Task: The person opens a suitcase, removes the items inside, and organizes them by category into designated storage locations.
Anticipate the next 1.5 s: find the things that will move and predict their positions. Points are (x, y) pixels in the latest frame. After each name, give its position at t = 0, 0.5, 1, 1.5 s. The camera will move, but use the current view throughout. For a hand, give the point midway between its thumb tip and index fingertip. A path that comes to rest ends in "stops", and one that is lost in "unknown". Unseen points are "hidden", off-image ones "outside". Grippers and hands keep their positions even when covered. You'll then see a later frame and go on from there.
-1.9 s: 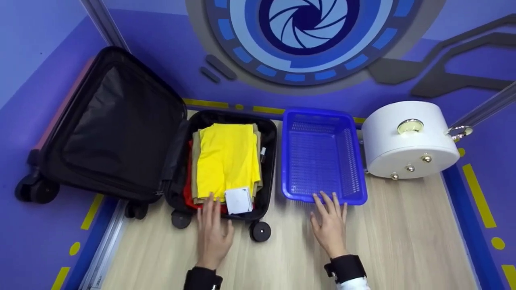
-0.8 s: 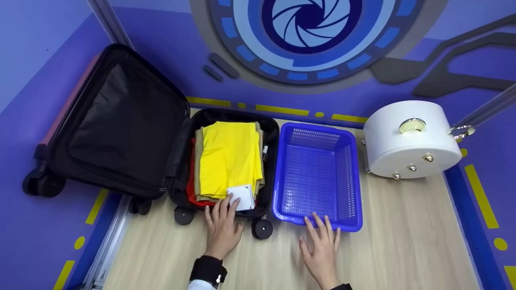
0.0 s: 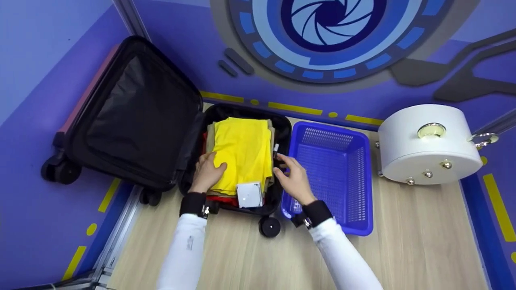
folded yellow garment: (241, 154) (240, 154) (243, 152) (248, 146)
left hand: (224, 161) (231, 162) (237, 165) (238, 152)
right hand: (279, 164) (263, 166) (257, 167) (266, 159)

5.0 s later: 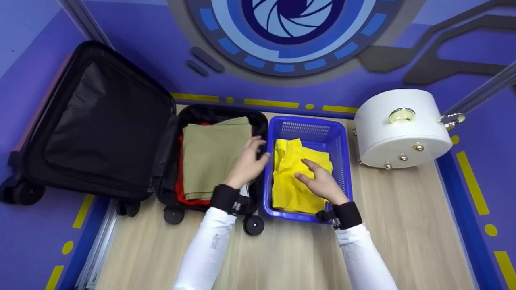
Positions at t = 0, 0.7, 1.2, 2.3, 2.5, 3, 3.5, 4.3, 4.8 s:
folded khaki garment: (214, 157) (217, 158) (217, 158) (237, 134) (264, 133) (313, 155) (306, 172) stops
left hand: (269, 151) (195, 168) (197, 170) (213, 146) (238, 144) (285, 161) (286, 185) (291, 208) (292, 202)
right hand: (301, 170) (243, 172) (239, 173) (268, 150) (294, 151) (337, 170) (330, 187) (319, 205) (318, 193)

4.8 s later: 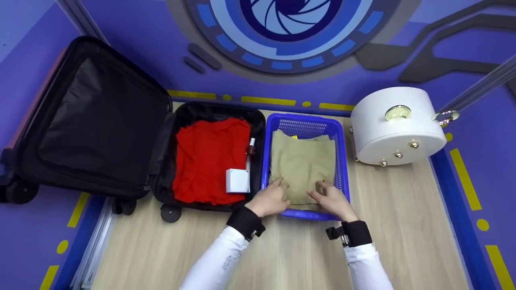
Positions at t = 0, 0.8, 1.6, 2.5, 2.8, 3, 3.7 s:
folded red garment: (210, 160) (210, 160) (207, 158) (209, 158) (208, 157) (207, 152) (238, 135)
left hand: (290, 199) (206, 162) (202, 164) (205, 166) (207, 156) (204, 151) (227, 129)
right hand: (315, 189) (267, 153) (236, 162) (234, 162) (232, 160) (234, 152) (283, 121)

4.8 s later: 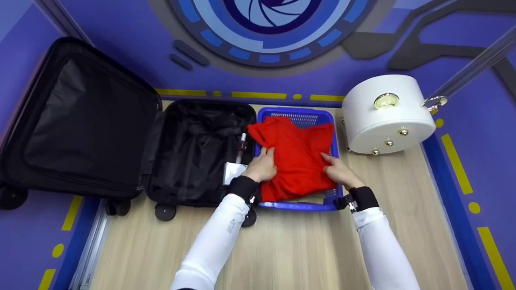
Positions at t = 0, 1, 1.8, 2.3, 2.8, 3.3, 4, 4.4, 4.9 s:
blue plastic basket: (298, 159) (298, 159) (298, 159) (298, 159) (298, 159) (298, 159) (293, 149) (295, 137) (296, 134)
folded red garment: (293, 158) (280, 157) (291, 156) (294, 154) (286, 146) stops
left hand: (277, 158) (278, 189) (274, 146) (279, 147) (278, 155) (250, 199) (253, 206) stops
right hand: (325, 163) (327, 173) (323, 157) (315, 152) (313, 168) (288, 206) (282, 195) (282, 182) (283, 178)

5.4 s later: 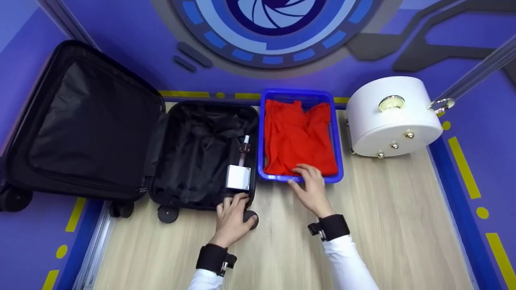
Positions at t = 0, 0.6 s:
right hand: (294, 177) (399, 110)

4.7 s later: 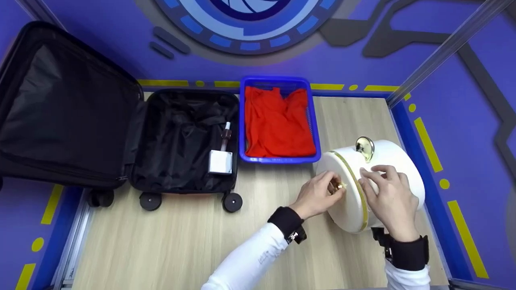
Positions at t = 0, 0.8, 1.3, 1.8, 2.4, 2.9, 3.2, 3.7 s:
small white box: (221, 162) (221, 162) (221, 162) (221, 162) (224, 162) (222, 162) (222, 162) (229, 143)
left hand: (343, 190) (316, 199) (314, 199) (280, 168) (219, 150) (217, 162) (218, 161) (230, 142)

